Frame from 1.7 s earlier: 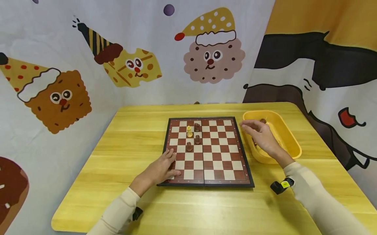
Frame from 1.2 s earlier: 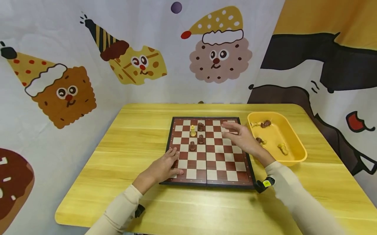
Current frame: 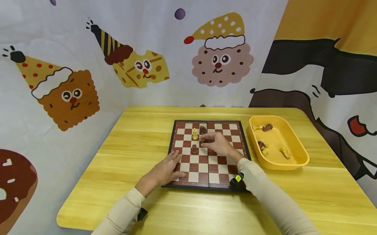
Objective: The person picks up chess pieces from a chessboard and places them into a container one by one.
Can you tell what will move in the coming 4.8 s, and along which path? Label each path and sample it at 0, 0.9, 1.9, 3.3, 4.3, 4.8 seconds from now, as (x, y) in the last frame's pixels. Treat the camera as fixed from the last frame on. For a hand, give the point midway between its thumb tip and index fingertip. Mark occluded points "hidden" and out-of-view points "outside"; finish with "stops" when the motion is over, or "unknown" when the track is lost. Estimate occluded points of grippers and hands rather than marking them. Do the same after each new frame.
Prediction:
dark brown chess pawn: (203, 141) (203, 141) (229, 128) (262, 132) stops
right hand: (201, 141) (204, 136) (230, 126) (264, 126) (236, 121) (210, 124)

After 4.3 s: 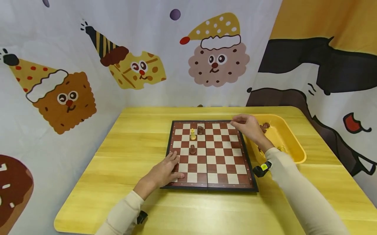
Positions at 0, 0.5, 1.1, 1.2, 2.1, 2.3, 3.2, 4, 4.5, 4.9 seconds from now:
dark brown chess knight: (201, 131) (201, 131) (200, 130) (200, 130) (241, 118) (254, 120) (265, 145) stops
right hand: (233, 121) (207, 124) (199, 128) (199, 129) (242, 115) (256, 116) (266, 123) (232, 121) (202, 129) (192, 132)

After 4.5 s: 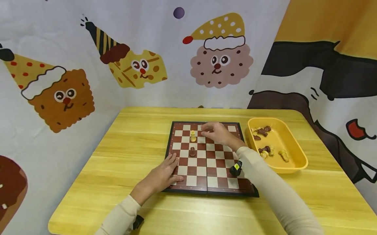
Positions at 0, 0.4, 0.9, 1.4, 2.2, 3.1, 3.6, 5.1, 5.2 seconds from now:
tall cream chess piece: (193, 136) (193, 136) (193, 135) (203, 125) (223, 125) (257, 114) (256, 125) stops
right hand: (203, 131) (193, 134) (193, 133) (202, 123) (223, 121) (259, 111) (265, 114) (211, 131) (206, 135)

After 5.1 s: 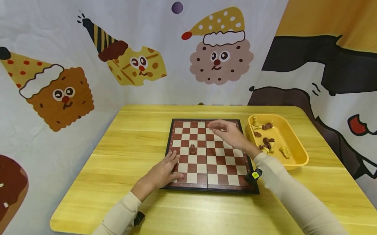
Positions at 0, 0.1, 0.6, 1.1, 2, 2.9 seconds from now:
dark brown chess rook: (193, 149) (193, 149) (192, 149) (193, 148) (230, 136) (266, 129)
right hand: (211, 128) (206, 133) (191, 147) (192, 145) (230, 135) (269, 127)

